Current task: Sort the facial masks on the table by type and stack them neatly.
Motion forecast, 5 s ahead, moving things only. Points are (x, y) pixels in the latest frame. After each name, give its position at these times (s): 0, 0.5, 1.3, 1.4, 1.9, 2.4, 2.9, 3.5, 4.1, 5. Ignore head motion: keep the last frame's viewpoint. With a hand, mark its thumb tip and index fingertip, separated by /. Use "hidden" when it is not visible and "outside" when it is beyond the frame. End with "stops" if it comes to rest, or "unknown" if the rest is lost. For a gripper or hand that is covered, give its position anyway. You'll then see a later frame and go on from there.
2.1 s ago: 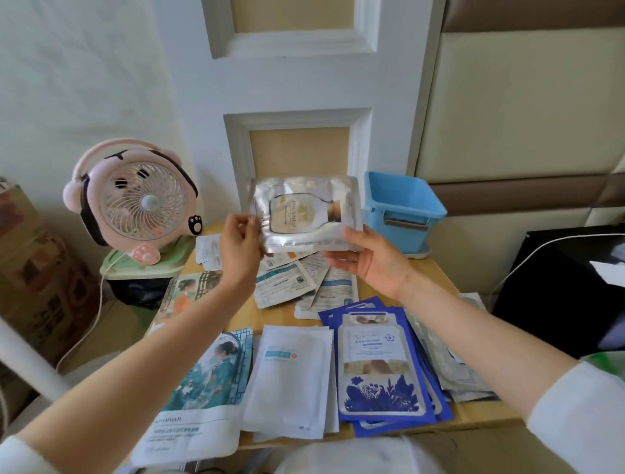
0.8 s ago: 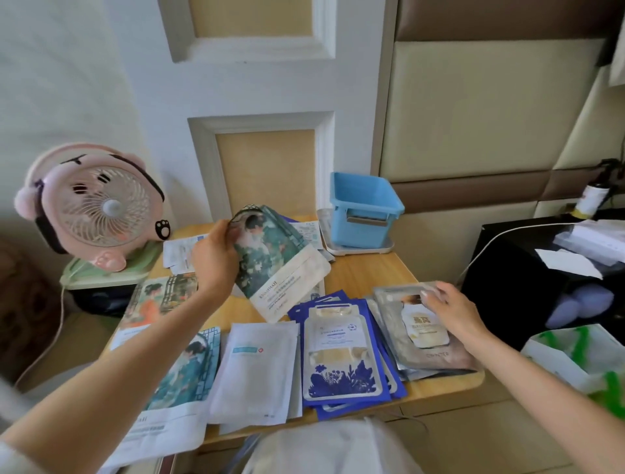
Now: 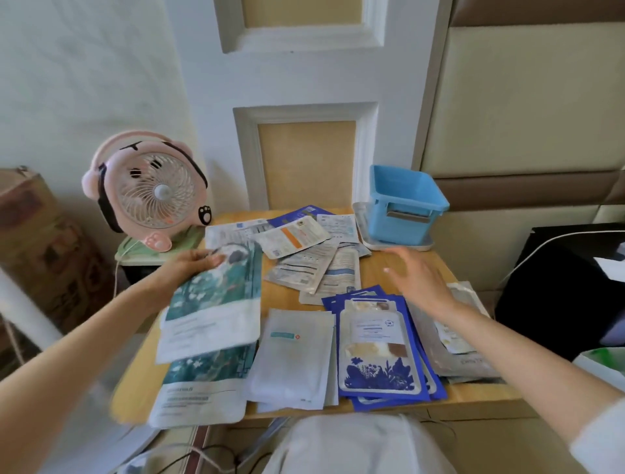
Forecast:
green illustrated mask packet: (213, 301) (197, 366) (216, 376) stops
silver mask packet with bottle picture: (305, 266) (296, 264) (280, 228) (275, 223) (281, 226) (461, 313) (453, 325) stops
blue illustrated mask packet: (337, 278) (337, 278) (337, 278) (337, 278) (337, 278) (337, 278) (340, 271) (339, 269) (407, 254) (406, 289)
left hand: (222, 260)/(229, 268) (207, 312)/(183, 320) (232, 349)/(250, 301) (245, 311)/(258, 282) (275, 244)/(271, 234) (339, 299)/(327, 269) (330, 302)/(327, 265) (311, 272)/(317, 264) (356, 232)/(361, 242) (361, 244)/(368, 256)
right hand: (383, 270)/(382, 248) (287, 290)/(298, 263) (326, 225)/(317, 229) (319, 226)/(312, 231) (319, 248)/(314, 243) (468, 303)/(473, 276) (452, 319)/(457, 292) (451, 318)/(458, 294) (422, 264)/(418, 245) (419, 292)/(416, 281)

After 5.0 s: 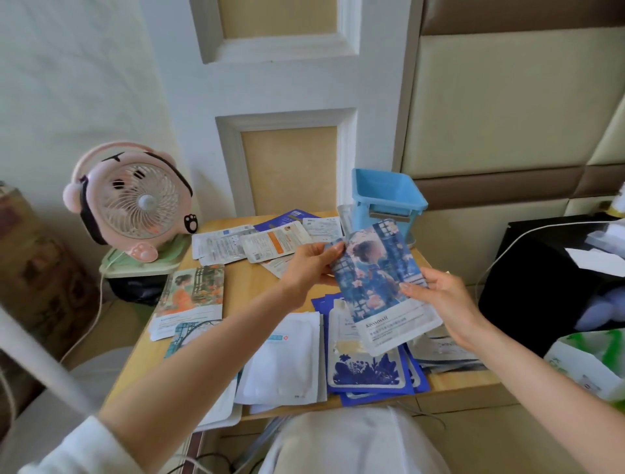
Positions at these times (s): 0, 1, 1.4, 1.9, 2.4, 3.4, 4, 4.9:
blue illustrated mask packet: (384, 285) (176, 355) (235, 287) (247, 287) (251, 285) (251, 283) (244, 286) (244, 286)
orange illustrated mask packet: (278, 266) (278, 266) (278, 266) (278, 266) (282, 262) (282, 248) (259, 227) (184, 283)
left hand: (343, 245)/(350, 257) (150, 376)/(161, 362) (222, 293)/(218, 299) (237, 292)/(234, 290) (259, 311)/(256, 276) (262, 309)/(260, 274) (212, 231)/(244, 240) (189, 286)/(153, 273)
right hand: (399, 288)/(396, 278) (367, 275)/(360, 275) (347, 280)/(340, 281) (363, 271)/(356, 273) (277, 285)/(285, 256) (293, 249)/(291, 250) (293, 211)/(292, 209) (272, 257)/(262, 257)

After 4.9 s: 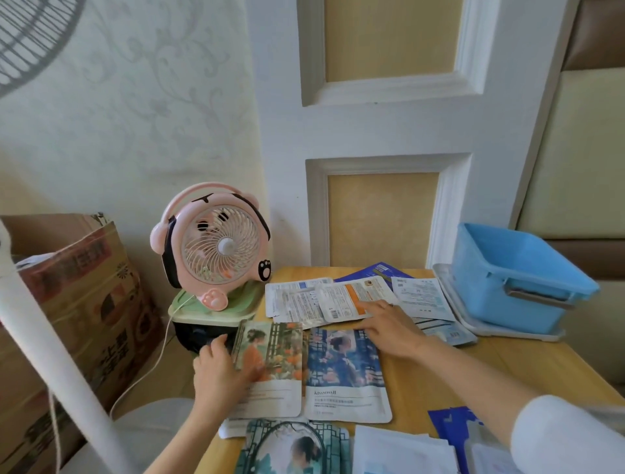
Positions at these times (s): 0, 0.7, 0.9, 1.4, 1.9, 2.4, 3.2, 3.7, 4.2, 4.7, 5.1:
orange illustrated mask packet: (267, 368) (269, 371) (272, 380) (272, 380) (272, 380) (272, 380) hidden hidden hidden hidden hidden
orange illustrated mask packet: (356, 298) (332, 281) (349, 270) (401, 316) (369, 282) (352, 323) (273, 365) (273, 372) stops
silver mask packet with bottle picture: (304, 306) (315, 301) (342, 308) (389, 366) (421, 386) (421, 386) (377, 367) (398, 345) (448, 404) outside outside
left hand: (265, 359)/(225, 334) (297, 382)/(293, 339) (322, 361)/(290, 329) (321, 358)/(322, 339) (355, 322)/(353, 316) (317, 323)/(313, 313) (301, 371)/(277, 334) (287, 272)/(340, 309) (405, 378)/(399, 371) (419, 358)/(420, 371) (432, 375)/(416, 343)
right hand: (362, 328)/(347, 325) (359, 286)/(344, 280) (381, 275)/(365, 274) (418, 313)/(410, 314) (419, 267)/(409, 267) (393, 308)/(381, 302) (417, 365)/(378, 353) (396, 301)/(390, 302) (421, 339)/(413, 318) outside outside

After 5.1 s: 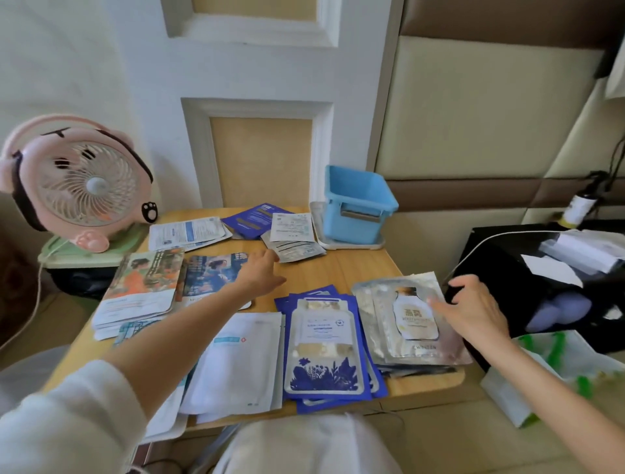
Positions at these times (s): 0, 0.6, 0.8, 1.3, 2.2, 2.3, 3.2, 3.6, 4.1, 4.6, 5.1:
silver mask packet with bottle picture: (297, 250) (315, 242) (304, 233) (316, 225) (409, 311) (407, 312) (426, 335) (426, 335) hidden hidden hidden
silver mask packet with bottle picture: hidden (302, 258) (302, 258) (300, 257) (298, 256) (298, 256) (370, 289) (407, 257) (406, 314) (404, 321) (404, 321)
white mask packet with teal label: (292, 227) (292, 227) (292, 227) (292, 227) (292, 227) (292, 227) (292, 227) (292, 227) (292, 227) (295, 234) (308, 224)
left hand: (285, 278)/(277, 258) (283, 235)/(283, 237) (292, 213)/(291, 219) (309, 238)/(308, 234) (284, 268)/(288, 262) (283, 261)/(288, 259) (407, 248)/(384, 239) (385, 270)/(382, 269) (360, 283)/(341, 272) (295, 255)/(291, 243) (281, 213)/(278, 216)
right hand: (425, 300)/(450, 286) (334, 254)/(328, 238) (314, 245)/(314, 227) (323, 247)/(323, 247) (412, 300)/(427, 275) (410, 296)/(429, 272) (391, 276)/(385, 251) (431, 272)/(426, 265) (429, 315)/(421, 296) (423, 270)/(411, 266) (377, 258)/(374, 231)

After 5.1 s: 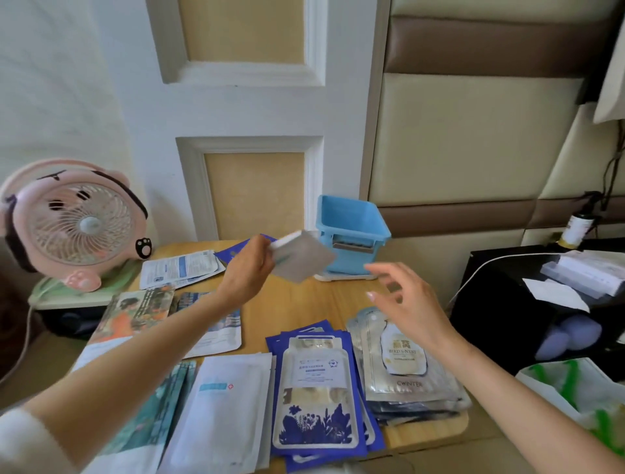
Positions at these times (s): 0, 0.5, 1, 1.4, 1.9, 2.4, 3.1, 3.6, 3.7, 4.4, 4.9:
white mask packet with teal label: (301, 256) (304, 288) (228, 402) (233, 400) stops
bunch of blue illustrated mask packets: (181, 269) (181, 269) (181, 269) (181, 269) (181, 266) (192, 225) (194, 234) (245, 257) (236, 251) (239, 273) (159, 256)
dark blue floral mask packet: (236, 252) (236, 252) (236, 252) (236, 252) (236, 252) (251, 247) (214, 309) stops
silver mask packet with bottle picture: hidden hidden (276, 260) (276, 260) (276, 260) (279, 256) (264, 312) stops
left hand: (271, 249)/(268, 251) (274, 264)/(275, 266) (209, 400)/(185, 358) (186, 291)/(176, 276) (211, 276)/(195, 269) (173, 236)/(174, 229) (181, 214)/(182, 218) (225, 241)/(175, 215) (227, 252)/(232, 266) (193, 288)/(197, 289) (161, 263)/(152, 261)
right hand: (367, 294)/(362, 266) (318, 296)/(315, 282) (250, 396)/(271, 408) (265, 308)/(270, 305) (252, 279)/(254, 254) (257, 263)/(253, 258) (253, 259)/(254, 231) (270, 259)/(275, 253) (270, 263)/(271, 257) (310, 255)/(311, 249) (237, 271)/(250, 257)

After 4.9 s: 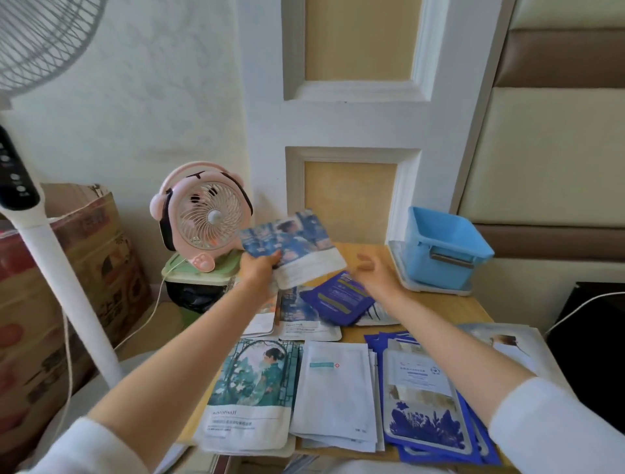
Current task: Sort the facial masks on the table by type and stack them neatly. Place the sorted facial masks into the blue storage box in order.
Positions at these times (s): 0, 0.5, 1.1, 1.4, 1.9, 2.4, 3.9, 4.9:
bunch of blue illustrated mask packets: (293, 248) (273, 285) (320, 310) stops
dark blue floral mask packet: (338, 298) (352, 287) (360, 289) (360, 295) (372, 275) (425, 382) (416, 399) (416, 399)
silver mask packet with bottle picture: (379, 315) (379, 315) (379, 315) (379, 315) (379, 315) (382, 311) (511, 361) (491, 359)
left hand: (285, 254)/(274, 252) (261, 282)/(241, 274) (312, 297)/(312, 288) (331, 317)/(336, 304) (355, 277)/(353, 274) (341, 312)/(357, 300) (493, 376)/(467, 356) (438, 279)/(433, 245)
right hand: (345, 269)/(353, 258) (359, 305)/(356, 305) (376, 305)/(374, 315) (375, 317)/(373, 321) (414, 243)/(408, 248) (428, 339)/(418, 320) (518, 367)/(542, 369) (539, 329)/(522, 349)

